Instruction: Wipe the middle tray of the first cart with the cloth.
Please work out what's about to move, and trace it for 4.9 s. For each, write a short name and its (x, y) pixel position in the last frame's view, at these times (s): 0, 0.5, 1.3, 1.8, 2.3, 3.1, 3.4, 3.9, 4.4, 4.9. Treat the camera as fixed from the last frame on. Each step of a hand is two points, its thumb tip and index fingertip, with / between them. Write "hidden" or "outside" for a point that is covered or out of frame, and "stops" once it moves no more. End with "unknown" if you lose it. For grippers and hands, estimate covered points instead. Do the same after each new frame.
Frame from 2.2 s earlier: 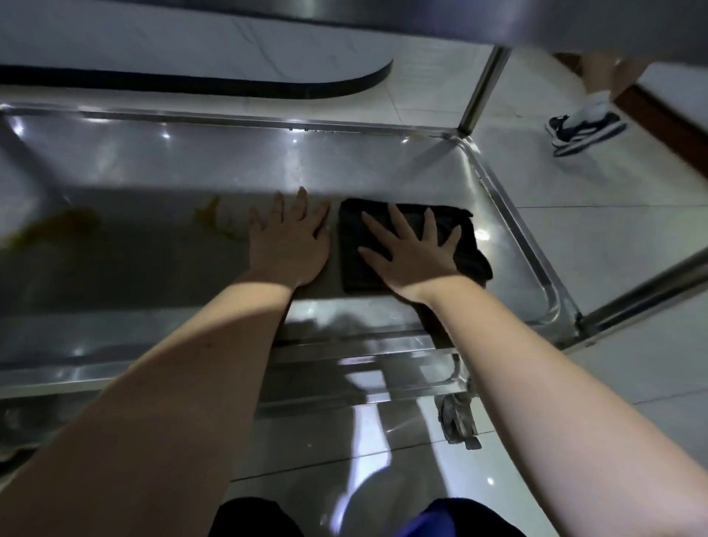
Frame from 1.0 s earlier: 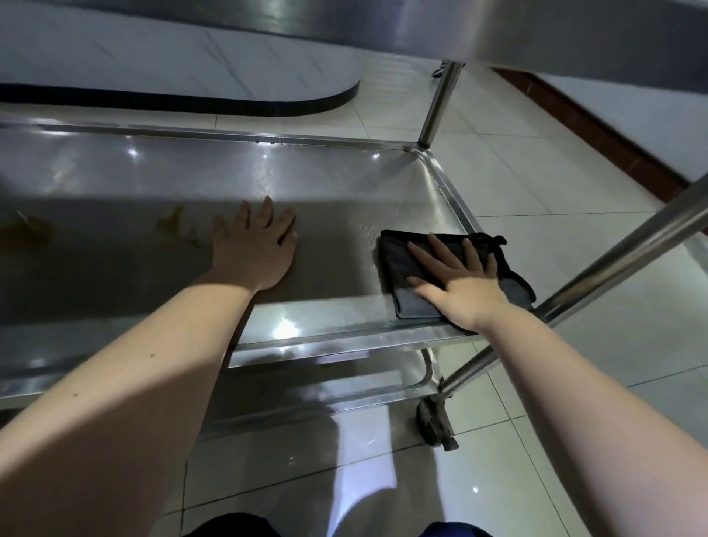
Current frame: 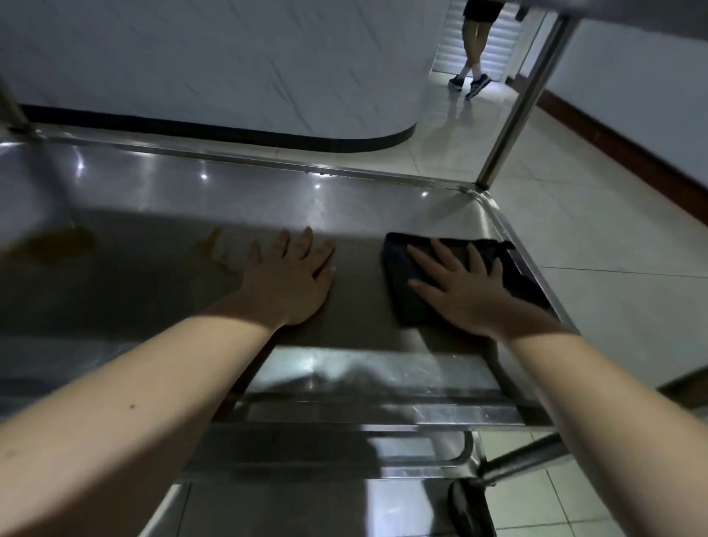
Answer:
black cleaning cloth: (459, 281) (422, 302) (469, 213) (402, 214) (486, 281) (461, 325) (329, 336) (338, 239) (314, 335) (327, 231)
left hand: (331, 264)/(331, 234) (312, 224)/(313, 200) (313, 226)/(314, 200) (314, 225)/(315, 200) (317, 226)/(317, 201) (234, 256)/(241, 224) (228, 255)/(236, 223) (231, 254)/(236, 220) (238, 226)/(247, 202) (244, 228)/(248, 199)
right hand: (410, 280)/(411, 244) (375, 302)/(373, 258) (428, 209)/(439, 192) (365, 214)/(373, 190) (446, 281)/(448, 248) (403, 327)/(411, 283) (255, 344)/(276, 286) (280, 237)/(300, 211) (247, 351)/(258, 290) (272, 229)/(289, 200)

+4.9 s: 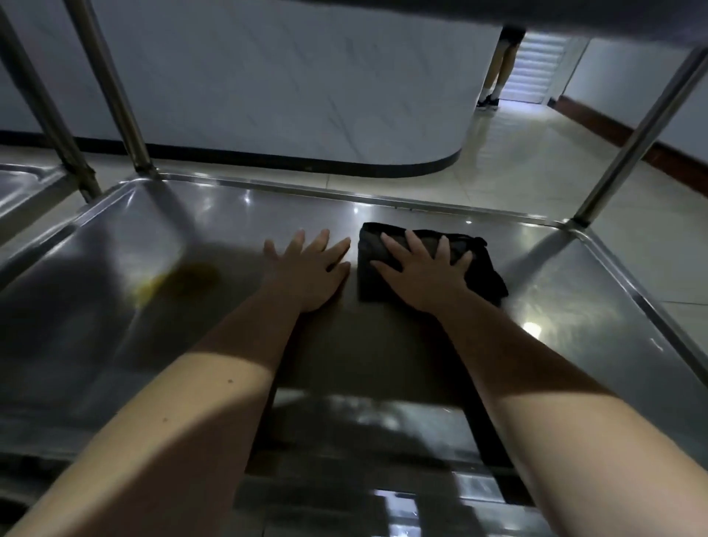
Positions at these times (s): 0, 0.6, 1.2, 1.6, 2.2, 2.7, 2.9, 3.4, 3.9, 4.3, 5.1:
black cleaning cloth: (427, 265) (418, 239) (473, 234) (520, 250) (515, 268) (593, 313) (501, 315) (562, 335) (605, 373) (420, 397) (386, 379)
left hand: (347, 261)/(347, 233) (348, 261)/(347, 231) (351, 260)/(351, 234) (353, 262)/(353, 234) (355, 264)/(353, 236) (353, 264)/(353, 236) (350, 264)/(350, 237) (354, 266)/(350, 238) (354, 265)/(350, 238) (352, 266)/(348, 239) (395, 353)/(394, 300)
right hand: (374, 263)/(386, 233) (368, 235)/(378, 212) (425, 230)/(439, 213) (461, 237)/(481, 221) (458, 260)/(471, 238) (532, 302)/(546, 274) (441, 313)/(454, 278) (498, 328)/(514, 295) (538, 371)/(550, 327) (343, 415)/(368, 341) (437, 321)/(434, 289)

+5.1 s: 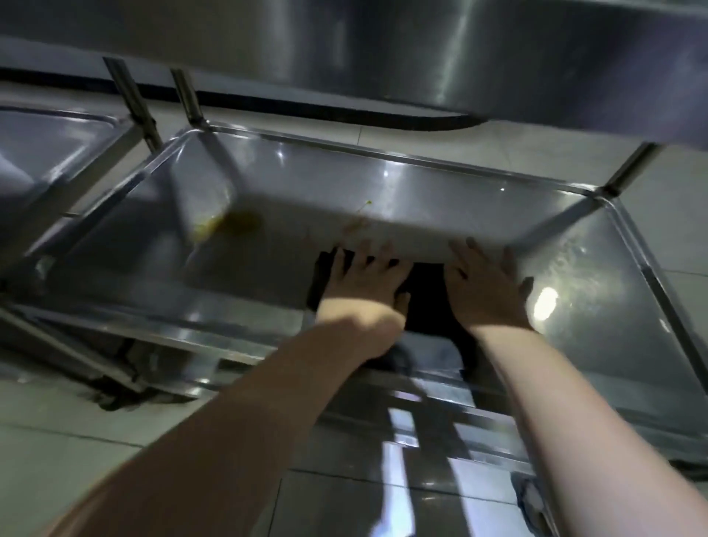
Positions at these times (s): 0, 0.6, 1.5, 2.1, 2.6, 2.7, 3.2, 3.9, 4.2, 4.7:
black cleaning cloth: (398, 308) (322, 256) (325, 231) (336, 214) (352, 178) (349, 184) (336, 209) (319, 256) (306, 285) (244, 257)
left hand: (407, 288)/(411, 247) (372, 264)/(362, 221) (370, 241)/(361, 203) (379, 219)/(369, 184) (394, 182)/(381, 156) (389, 192)/(380, 163) (379, 216)/(371, 181) (362, 273)/(360, 229) (352, 305)/(350, 252) (292, 272)/(284, 227)
right hand: (447, 267)/(448, 241) (402, 241)/(409, 213) (402, 231)/(404, 203) (405, 214)/(413, 190) (404, 214)/(411, 190) (405, 213)/(411, 190) (404, 219)/(410, 194) (405, 215)/(409, 193) (391, 225)/(395, 213) (368, 248)/(378, 223)

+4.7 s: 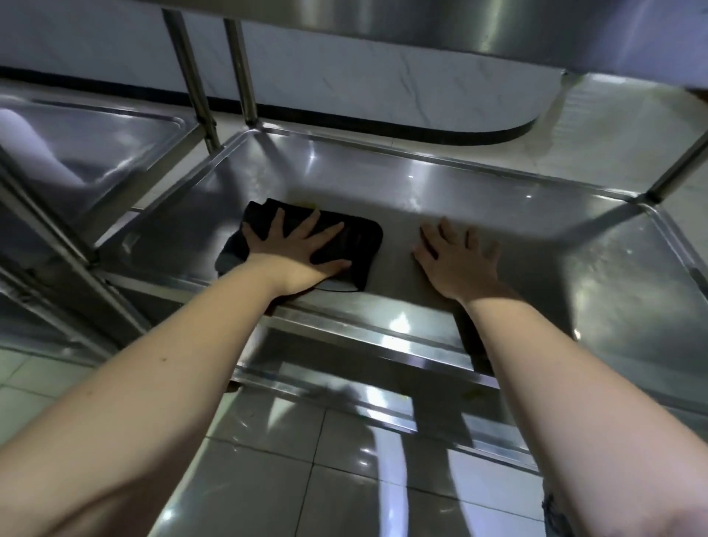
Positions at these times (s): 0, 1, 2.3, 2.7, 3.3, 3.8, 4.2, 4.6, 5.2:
black cleaning cloth: (304, 246) (249, 250) (215, 235) (279, 177) (264, 195) (285, 184) (264, 192) (291, 158) (205, 240)
left hand: (349, 262)/(341, 221) (295, 255)/(283, 218) (257, 245)/(249, 204) (320, 183)/(307, 155) (306, 200)/(293, 169) (323, 194)/(316, 163) (303, 199)/(293, 165) (330, 162)/(315, 136) (241, 257)/(235, 211)
right hand: (418, 246)/(427, 223) (352, 222)/(363, 203) (329, 228)/(345, 201) (329, 229)/(346, 199) (327, 228)/(344, 199) (330, 228)/(346, 196) (328, 230)/(344, 199) (329, 228)/(345, 196) (327, 229)/(344, 202)

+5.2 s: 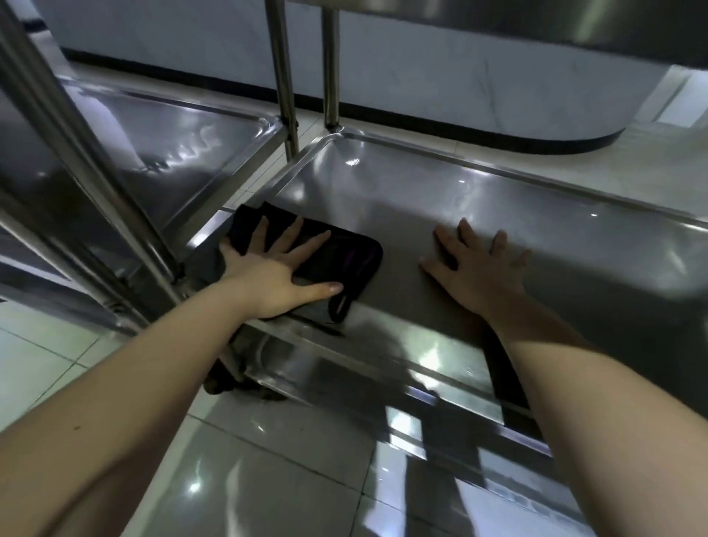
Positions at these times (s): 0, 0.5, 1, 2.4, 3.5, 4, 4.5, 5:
black cleaning cloth: (297, 264) (310, 297) (323, 301) (448, 191) (311, 232) (342, 298) (331, 311) (590, 383)
left hand: (337, 287)/(327, 232) (369, 326)/(346, 260) (387, 327)/(360, 263) (511, 204)/(478, 171) (355, 244)/(340, 199) (383, 334)/(362, 267) (406, 350)/(374, 279) (631, 383)/(594, 319)
right hand: (422, 258)/(439, 226) (424, 269)/(434, 233) (477, 273)/(491, 240) (489, 273)/(495, 239) (484, 274)/(494, 242) (482, 278)/(490, 247) (587, 353)/(589, 313) (650, 326)/(639, 295)

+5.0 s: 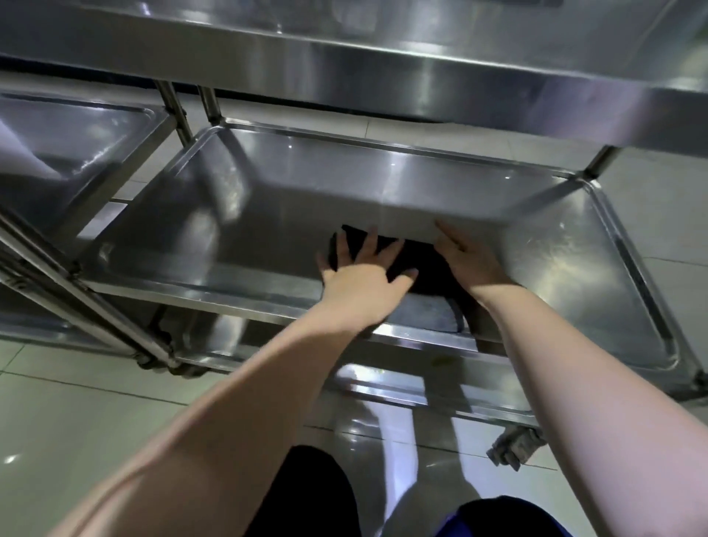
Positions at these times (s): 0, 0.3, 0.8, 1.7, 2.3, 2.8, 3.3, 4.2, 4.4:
black cleaning cloth: (396, 279) (397, 285) (535, 293) (489, 259) (465, 240) (470, 295) (570, 313) (477, 297) (553, 312)
left hand: (413, 271)/(399, 236) (370, 234)/(374, 206) (395, 253)/(398, 226) (388, 253)/(389, 225) (391, 254)/(390, 225) (391, 253)/(392, 226) (392, 255)/(391, 229) (464, 304)/(463, 281) (506, 287)/(521, 271)
right hand: (435, 235)/(435, 217) (354, 271)/(365, 240) (480, 285)/(490, 250) (447, 253)/(457, 221) (425, 236)/(433, 206) (419, 293)/(433, 256) (509, 298)/(530, 264) (533, 274)/(522, 269) (617, 278)/(602, 275)

